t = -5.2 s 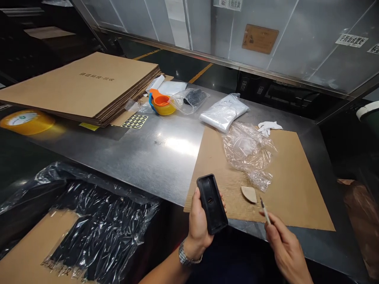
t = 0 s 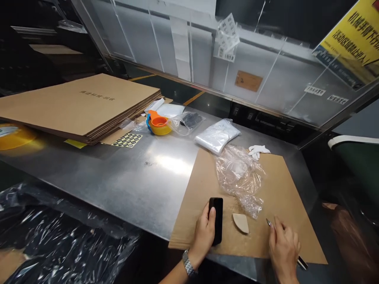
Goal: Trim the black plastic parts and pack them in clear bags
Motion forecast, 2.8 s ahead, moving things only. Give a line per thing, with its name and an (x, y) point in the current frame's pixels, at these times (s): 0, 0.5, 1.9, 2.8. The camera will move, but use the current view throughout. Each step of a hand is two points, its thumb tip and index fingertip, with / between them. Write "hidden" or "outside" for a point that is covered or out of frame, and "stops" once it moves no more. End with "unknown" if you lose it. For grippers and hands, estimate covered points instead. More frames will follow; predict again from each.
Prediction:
black plastic shell: (216, 221) (216, 217) (216, 217) (212, 237)
small clear plastic bag: hidden hidden (223, 221) (208, 223)
left hand: (214, 208)/(216, 200) (204, 211)/(205, 200) (213, 224)/(221, 214) (197, 220)/(202, 217)
right hand: (272, 226)/(274, 217) (234, 176)/(235, 172) (222, 227)/(222, 233) (218, 233)/(218, 245)

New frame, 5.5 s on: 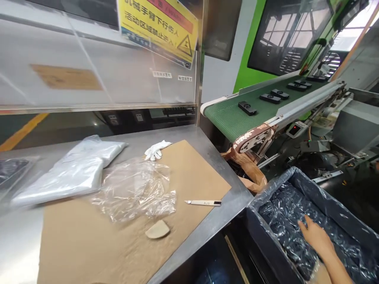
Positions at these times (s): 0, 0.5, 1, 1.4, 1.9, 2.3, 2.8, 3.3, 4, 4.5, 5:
black plastic shell: (247, 108) (247, 108) (207, 143) outside outside outside outside outside outside outside outside
beige wedge-shaped block: (158, 230) (158, 230) (158, 230) (151, 233) outside outside outside (147, 253) outside outside (159, 227)
right hand: (298, 216)/(300, 214) (250, 107)/(253, 104) (205, 149)/(204, 141) (143, 250)/(132, 239) outside outside outside/(76, 283) (140, 270)/(124, 257) outside outside (158, 232)/(152, 222)

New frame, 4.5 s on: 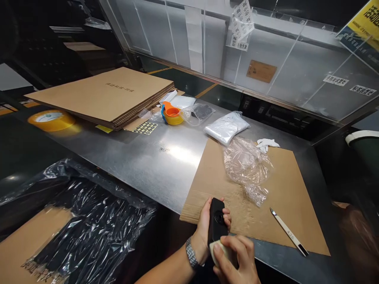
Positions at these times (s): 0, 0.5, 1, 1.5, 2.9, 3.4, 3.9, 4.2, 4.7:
black plastic shell: (217, 224) (219, 228) (227, 251) (230, 255) (203, 210) (205, 211) (202, 210) (200, 209) (190, 211)
utility knife: (290, 233) (290, 233) (290, 233) (290, 233) hidden hidden (224, 264) (224, 260) (220, 259)
beige wedge-shaped block: (220, 252) (252, 210) stops
left hand: (215, 197)/(223, 201) (224, 214)/(222, 206) (226, 217)/(237, 232) (229, 224)/(237, 241) (188, 190)/(201, 180) (190, 193)/(202, 183) unknown
right hand: (225, 258)/(216, 247) (249, 213)/(250, 201) (243, 227)/(238, 220) (246, 240)/(245, 238) unknown

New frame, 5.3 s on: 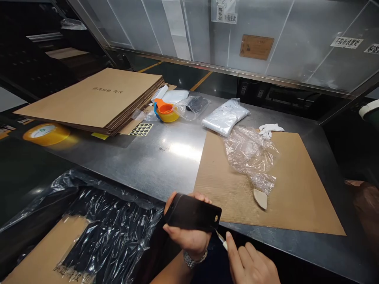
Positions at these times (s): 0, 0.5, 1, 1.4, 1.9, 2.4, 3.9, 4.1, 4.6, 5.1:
black plastic shell: (192, 214) (201, 206) (208, 208) (209, 208) (211, 209) (214, 211) (231, 221) (232, 223) (239, 244) (233, 228)
utility knife: (231, 253) (244, 240) (246, 244) (247, 244) (248, 244) (249, 244) (245, 246) (244, 245) (262, 214) (252, 236)
left hand: (166, 223)/(176, 194) (179, 196)/(189, 182) (192, 188)/(207, 178) (192, 189)/(205, 178) (197, 187)/(208, 179) (202, 185)/(213, 180) (225, 196)/(239, 215) (227, 198)/(241, 217) (236, 206)/(250, 227) (226, 197)/(241, 209)
right hand: (236, 248)/(228, 234) (247, 242)/(238, 225) (244, 245)/(239, 226) (245, 246)/(240, 229) (248, 246)/(241, 229) (248, 243)/(245, 243) (227, 246)/(238, 256) (227, 244)/(240, 254) (245, 207)/(244, 214) (239, 246)/(239, 220)

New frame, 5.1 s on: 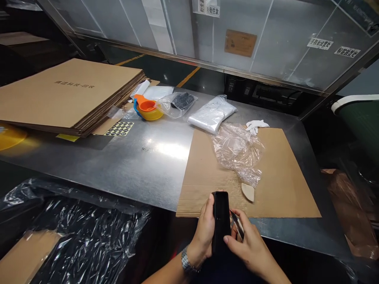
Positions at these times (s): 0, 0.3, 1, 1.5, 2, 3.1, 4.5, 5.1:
black plastic shell: (221, 223) (224, 231) (226, 200) (222, 228) (224, 227) (224, 225) (223, 223) (229, 233)
utility knife: (238, 229) (245, 211) (254, 227) (247, 228) (241, 226) (239, 224) (239, 226) (254, 211)
left hand: (213, 194)/(228, 204) (221, 199)/(234, 208) (204, 190)/(216, 187) (221, 215)/(220, 202) (224, 221)/(214, 197) (224, 218)/(212, 201) (226, 227)/(213, 206) (224, 224)/(214, 208)
right hand: (227, 240)/(227, 215) (231, 209)/(229, 202) (239, 223)/(238, 211) (242, 241)/(232, 222) (239, 225)/(234, 221) (235, 222)/(231, 216) (237, 224)/(232, 214) (249, 205)/(243, 203)

